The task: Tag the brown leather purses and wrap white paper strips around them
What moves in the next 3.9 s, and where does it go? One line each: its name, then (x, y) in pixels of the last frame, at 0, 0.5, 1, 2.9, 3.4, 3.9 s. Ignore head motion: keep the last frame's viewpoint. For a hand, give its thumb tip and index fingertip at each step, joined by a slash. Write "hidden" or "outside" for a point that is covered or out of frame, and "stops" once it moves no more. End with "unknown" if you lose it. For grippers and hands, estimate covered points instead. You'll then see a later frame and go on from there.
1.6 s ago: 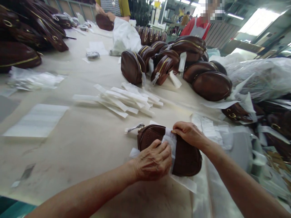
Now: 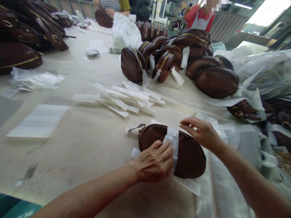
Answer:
brown leather purse: (172, 151) (173, 152) (168, 159) hidden hidden (243, 215)
left hand: (171, 165)/(173, 156) (172, 165)/(175, 158) (160, 163)/(170, 163) unknown
right hand: (180, 126)/(179, 127) (190, 167)/(179, 164) (200, 167)/(195, 158) outside outside unknown

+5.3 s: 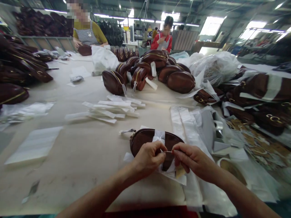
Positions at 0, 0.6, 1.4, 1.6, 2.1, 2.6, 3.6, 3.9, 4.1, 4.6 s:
brown leather purse: (157, 145) (157, 145) (158, 152) (157, 152) (152, 150) (149, 149) stops
brown hang tag with string: (180, 171) (179, 175) (149, 152) (146, 148) (143, 142) (143, 140) (144, 145) stops
left hand: (164, 154)/(167, 156) (169, 156)/(164, 157) (130, 134)/(133, 137) (132, 134)/(133, 139) (128, 139)/(130, 138) (127, 142)/(131, 135) (129, 140)/(128, 135) (129, 141)/(130, 138) (129, 141)/(129, 138) (129, 140)/(130, 135)
right hand: (173, 152)/(174, 158) (169, 154)/(171, 159) (138, 138)/(143, 145) (133, 133)/(139, 140) (130, 130)/(135, 135) (129, 131)/(135, 137) (125, 137)/(129, 140) (125, 136)/(131, 139) (125, 135)/(131, 138) (130, 134)/(133, 139)

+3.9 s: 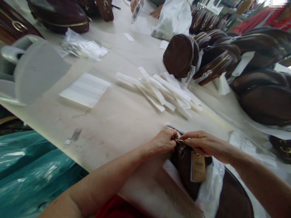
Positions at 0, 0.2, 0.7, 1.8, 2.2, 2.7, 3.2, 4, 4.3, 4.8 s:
left hand: (173, 144)/(178, 143) (173, 144)/(177, 143) (173, 143)/(178, 138) (171, 143)/(174, 142) (175, 142)/(178, 144) (175, 143)/(178, 144) (168, 132)/(170, 134) (167, 135)/(168, 137) (167, 134)/(167, 136) (168, 136)/(169, 137)
right hand: (183, 144)/(180, 147) (182, 143)/(180, 146) (186, 143)/(181, 147) (182, 143)/(178, 146) (181, 143)/(179, 146) (181, 143)/(178, 146) (180, 138)/(178, 141) (177, 138)/(174, 141) stops

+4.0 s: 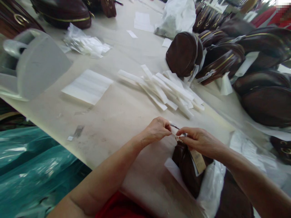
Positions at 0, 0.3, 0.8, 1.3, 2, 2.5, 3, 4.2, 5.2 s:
brown leather purse: (215, 185) (215, 185) (215, 185) (215, 185) (215, 185) (215, 185) (215, 185) (219, 191) (218, 192)
brown hang tag with string: (198, 162) (198, 161) (199, 161) (201, 163) (201, 163) (201, 164) (204, 163) (165, 149) (177, 135)
left hand: (169, 134)/(170, 135) (169, 133)/(169, 134) (171, 135)/(171, 135) (176, 134)/(174, 132) (179, 136)/(178, 134) (185, 132)/(177, 128) (189, 136)/(181, 129) (175, 126)/(172, 125) (174, 125)/(172, 123)
right hand: (180, 137)/(176, 140) (178, 137)/(174, 141) (179, 137)/(176, 141) (181, 137)/(179, 141) (181, 136)/(179, 141) (183, 137)/(177, 138) (186, 143)/(181, 138) (176, 161)/(174, 146) (184, 144)/(183, 148)

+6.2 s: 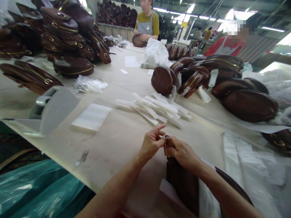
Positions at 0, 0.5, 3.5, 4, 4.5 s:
brown leather purse: (192, 83) (192, 83) (199, 82) (213, 76) (212, 167)
left hand: (167, 141)/(166, 126) (168, 143)/(167, 132) (203, 84)/(196, 75) (211, 72)/(209, 64) (183, 161)/(185, 142)

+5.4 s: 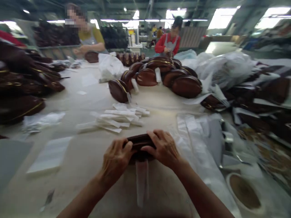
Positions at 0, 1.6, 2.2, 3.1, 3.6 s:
brown leather purse: (141, 148) (138, 151) (143, 151) (150, 149) hidden
left hand: (135, 148)/(132, 145) outside/(230, 208) (137, 144)/(137, 137) (147, 150)/(146, 144) unknown
right hand: (143, 149)/(148, 134) (140, 148)/(148, 140) (143, 147)/(149, 141) (148, 153)/(156, 143) (265, 151)/(256, 149)

